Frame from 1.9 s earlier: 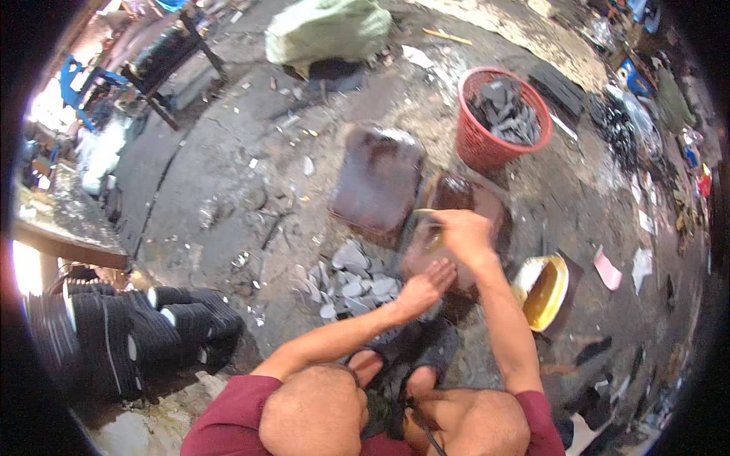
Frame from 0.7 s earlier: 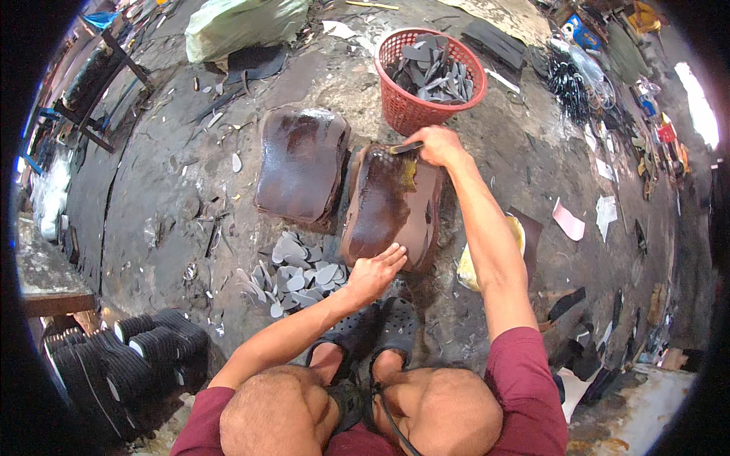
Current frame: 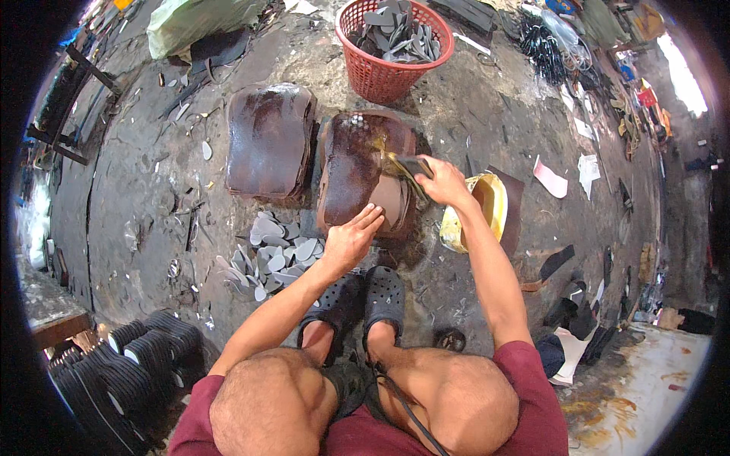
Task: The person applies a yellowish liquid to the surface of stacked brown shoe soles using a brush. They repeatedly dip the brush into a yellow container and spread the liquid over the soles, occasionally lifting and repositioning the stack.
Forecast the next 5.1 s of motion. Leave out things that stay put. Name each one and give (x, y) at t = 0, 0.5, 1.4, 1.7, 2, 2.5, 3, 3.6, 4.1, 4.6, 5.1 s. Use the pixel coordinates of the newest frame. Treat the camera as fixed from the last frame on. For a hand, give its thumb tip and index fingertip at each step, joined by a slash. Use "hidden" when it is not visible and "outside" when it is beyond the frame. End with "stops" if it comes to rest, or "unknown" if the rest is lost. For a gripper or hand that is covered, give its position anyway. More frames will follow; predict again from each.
flat dark glue spreader: (412, 168) (401, 201) (375, 139) (360, 204) (367, 241) (467, 188) (466, 188) (388, 127) (376, 150) (375, 113) (347, 131)
wide brown sole sheet: (367, 172) (367, 172) (367, 172) (367, 172) (367, 172) (372, 172) (276, 134) (272, 139) stops
left hand: (367, 235)/(380, 218) (342, 238)/(354, 221) (328, 243)/(319, 219) (325, 236)/(320, 215) (319, 237)/(319, 217) (368, 193)/(359, 189) (254, 151)/(252, 144) (347, 240)/(360, 216) (354, 236)/(364, 212) (353, 242)/(364, 221) (356, 240)/(367, 214)
right hand: (418, 178)/(417, 158) (416, 214)/(406, 199) (387, 147)/(380, 132) (380, 212)/(364, 200) (379, 254)/(358, 241) (467, 204)/(476, 182) (464, 204)/(471, 183) (392, 136)/(392, 121) (384, 165)/(389, 140) (378, 127)/(386, 112) (366, 134)/(348, 123)

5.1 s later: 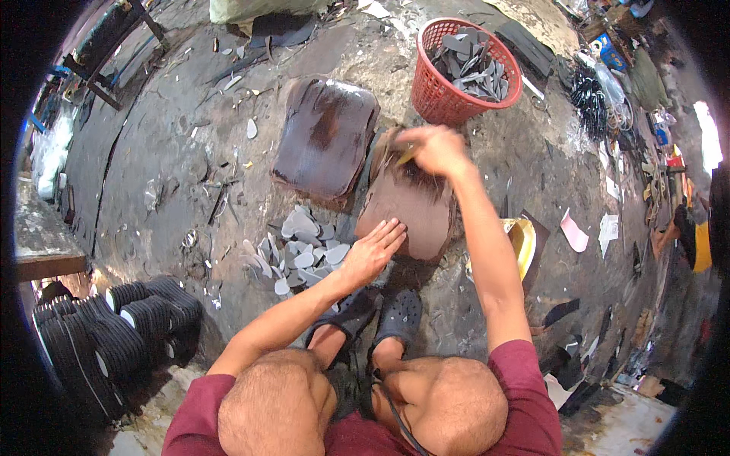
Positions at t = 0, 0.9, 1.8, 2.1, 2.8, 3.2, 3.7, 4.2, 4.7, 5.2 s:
flat dark glue spreader: (400, 147) (370, 208) (436, 156) (407, 150) (448, 207) (452, 174) (424, 241) (397, 200) (407, 205) (405, 257)
left hand: (385, 254)/(403, 232) (403, 285)/(422, 269) (402, 258)/(419, 241) (395, 260)/(414, 243) (397, 257)/(414, 240) (395, 240)/(421, 226) (364, 233)/(370, 217) (357, 242)/(350, 215) stops
right hand: (418, 155)/(402, 140) (388, 220)/(382, 210) (457, 172)/(444, 155) (432, 154)/(408, 146) (458, 220)/(450, 203) (461, 188)/(465, 169) (438, 258)/(431, 243) (417, 209)/(401, 197) (422, 217)/(408, 203) (411, 270)/(398, 257)

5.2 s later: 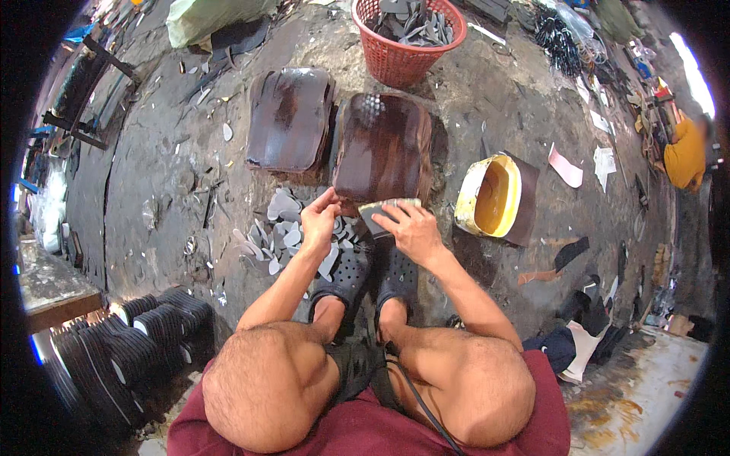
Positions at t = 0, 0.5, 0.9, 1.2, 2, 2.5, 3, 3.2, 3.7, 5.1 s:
flat dark glue spreader: (386, 215) (475, 168) (468, 161) (443, 120) (402, 108) (341, 164) (353, 141) (336, 179) (396, 116) (422, 132)
wide brown sole sheet: (383, 147) (386, 140) (287, 116) stops
left hand: (338, 206)/(332, 189) (371, 154)/(362, 140) (268, 135)/(265, 128) (360, 206)/(367, 182) (364, 218)/(380, 194) (366, 220)/(379, 195) (372, 217)/(384, 191) (384, 242)/(399, 219) (389, 221)/(404, 197) (377, 205)/(393, 185)
right hand: (394, 228)/(378, 217) (470, 183)/(477, 168) (464, 173)/(469, 173) (444, 129)/(448, 119) (401, 119)/(413, 107) (362, 150)/(341, 155) (367, 144)/(357, 134) (353, 181)/(346, 173) (409, 137)/(408, 113) (429, 140)/(431, 120)

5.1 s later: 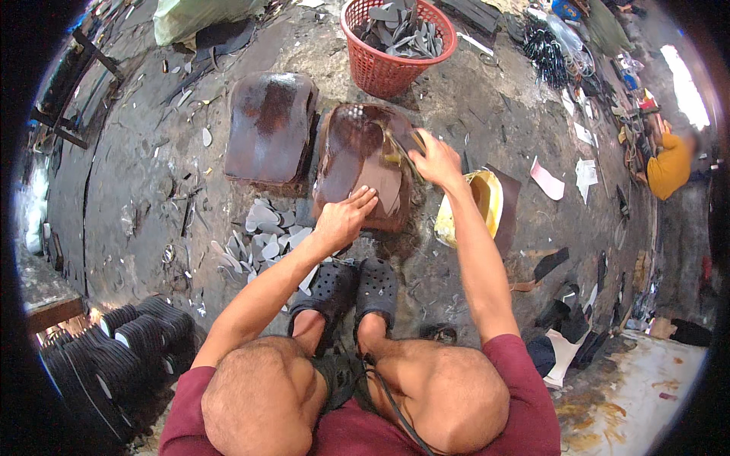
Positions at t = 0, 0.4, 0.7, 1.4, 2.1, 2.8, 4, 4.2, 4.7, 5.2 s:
flat dark glue spreader: (405, 145) (382, 204) (382, 177) (354, 165) (378, 190) (449, 181) (508, 247) (492, 148) (369, 111) (372, 118)
wide brown sole sheet: (365, 164) (365, 164) (365, 164) (365, 164) (365, 164) (269, 125) (269, 132) stops
left hand: (358, 218)/(374, 198) (329, 209)/(336, 193) (327, 222)/(337, 201) (309, 222)/(303, 203) (315, 210)/(313, 199) (252, 146)/(245, 137) (343, 224)/(355, 205) (343, 225)/(354, 205) stops
right hand: (413, 153)/(415, 133) (399, 216)/(388, 200) (395, 199)/(393, 178) (374, 170)/(358, 160) (391, 213)/(391, 190) (447, 194)/(452, 187) (519, 253)/(520, 235) (502, 157)/(509, 137) (383, 126)/(374, 108) (386, 133)/(369, 118)

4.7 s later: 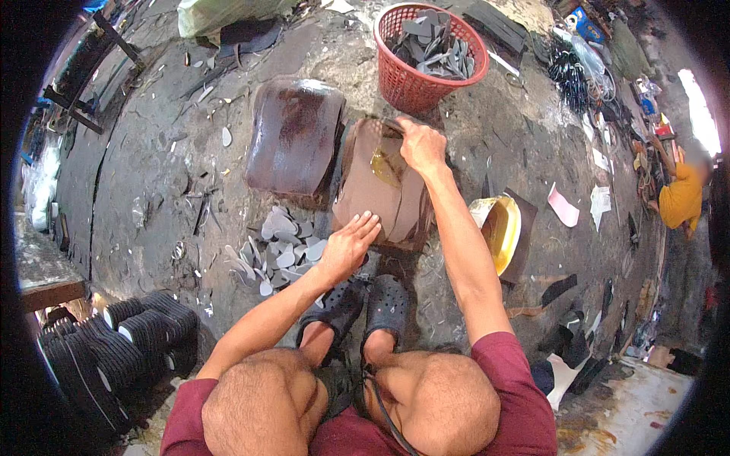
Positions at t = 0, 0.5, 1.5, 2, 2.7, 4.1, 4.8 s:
flat dark glue spreader: (394, 127) (396, 134) (352, 226) (360, 181) (412, 183) (459, 168) (391, 157)
narrow brown sole sheet: (373, 182) (373, 182) (373, 182) (373, 182) (373, 182) (283, 93) (282, 139)
left hand: (362, 246)/(376, 225) (361, 245)/(375, 224) (316, 225)/(319, 212) (328, 231)/(326, 218) (317, 229)/(316, 214) (277, 148)/(279, 139) (364, 243)/(377, 224)
right hand: (406, 143)/(399, 123) (409, 150)/(392, 133) (374, 233)/(354, 224) (371, 182)/(367, 163) (410, 201)/(420, 178) (464, 174)/(470, 160) (388, 170)/(385, 148)

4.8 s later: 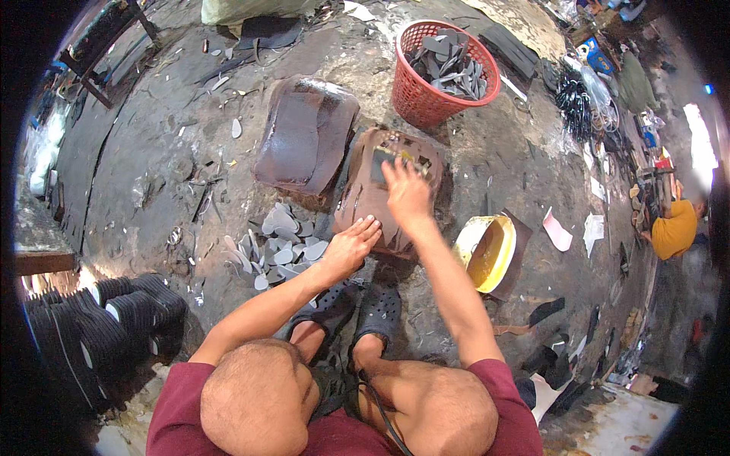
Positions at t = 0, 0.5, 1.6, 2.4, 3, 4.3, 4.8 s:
flat dark glue spreader: (394, 168) (416, 170) (349, 184) (330, 245) (386, 168) (401, 207) (418, 165)
left hand: (360, 248)/(374, 231) (355, 255)/(369, 239) (366, 257)/(378, 237) (381, 315)/(402, 302) (377, 252)/(389, 234) (359, 244)/(376, 227) (358, 251)/(375, 226)
right hand: (389, 180)/(388, 158) (414, 180)/(429, 167) (365, 192)/(348, 185) (352, 255)/(340, 240) (411, 167)/(391, 155) (415, 216)/(407, 201) (423, 184)/(420, 165)

